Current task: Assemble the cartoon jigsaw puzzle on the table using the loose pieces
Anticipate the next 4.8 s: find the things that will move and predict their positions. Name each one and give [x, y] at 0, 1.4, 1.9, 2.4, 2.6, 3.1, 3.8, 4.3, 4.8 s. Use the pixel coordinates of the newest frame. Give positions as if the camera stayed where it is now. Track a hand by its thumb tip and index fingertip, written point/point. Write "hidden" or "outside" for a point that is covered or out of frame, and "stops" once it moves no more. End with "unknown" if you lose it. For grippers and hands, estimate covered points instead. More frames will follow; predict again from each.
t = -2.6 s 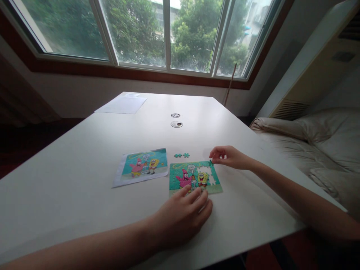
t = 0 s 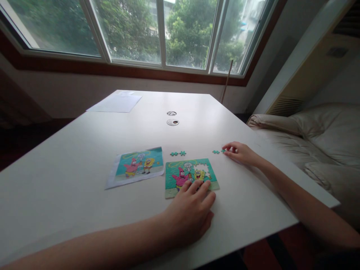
teal jigsaw piece: [223, 151] [197, 167] [196, 165] hidden hidden hidden hidden hidden hidden
teal jigsaw piece: [182, 153] [182, 153] [182, 153] [182, 153] [183, 155] [204, 160] [207, 163] stops
left hand: [211, 214]/[214, 198] [210, 207]/[204, 183] [211, 209]/[205, 184] [210, 209]/[208, 187] [210, 210]/[208, 187] [210, 209]/[209, 187] [209, 195]/[210, 175] stops
right hand: [226, 153]/[224, 150] [198, 167]/[197, 167] [198, 166]/[195, 166] [184, 157]/[184, 152] [185, 158]/[184, 153] [205, 162]/[204, 160] [209, 166]/[208, 163] stops

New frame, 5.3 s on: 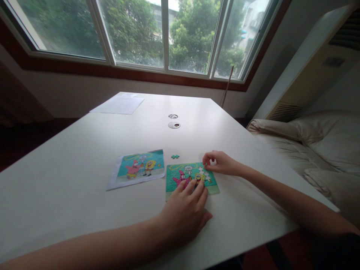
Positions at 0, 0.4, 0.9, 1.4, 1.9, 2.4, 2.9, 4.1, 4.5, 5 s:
teal jigsaw piece: [175, 157] [174, 156] [181, 159] [212, 165] [206, 174] hidden hidden hidden hidden hidden
teal jigsaw piece: hidden hidden hidden hidden [216, 156] [216, 156] [216, 156] [200, 168] hidden hidden
left hand: [211, 215]/[208, 191] [210, 214]/[208, 191] [209, 215]/[211, 194] [210, 215]/[211, 198] [209, 216]/[210, 199] [209, 215]/[212, 196] [207, 213]/[206, 188] [208, 213]/[208, 190] [210, 216]/[209, 191] [166, 221]/[179, 193]
right hand: [206, 167]/[204, 166] [178, 160]/[178, 155] [185, 162]/[185, 158] [214, 166]/[211, 165] [207, 176]/[207, 172] [211, 166]/[211, 163] [217, 158]/[217, 156] [202, 171]/[198, 171] [203, 169]/[201, 166] [216, 187]/[206, 178]

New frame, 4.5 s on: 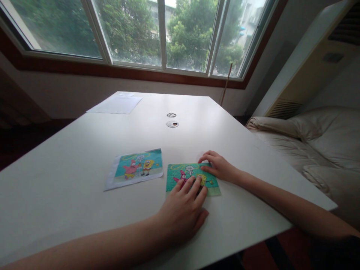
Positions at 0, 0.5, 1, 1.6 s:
left hand: [209, 214]/[208, 190] [165, 221]/[178, 192] [159, 224]/[173, 197] [162, 234]/[177, 203]
right hand: [203, 168]/[200, 165] [215, 185]/[206, 177] [221, 187]/[212, 169] [223, 185]/[213, 169]

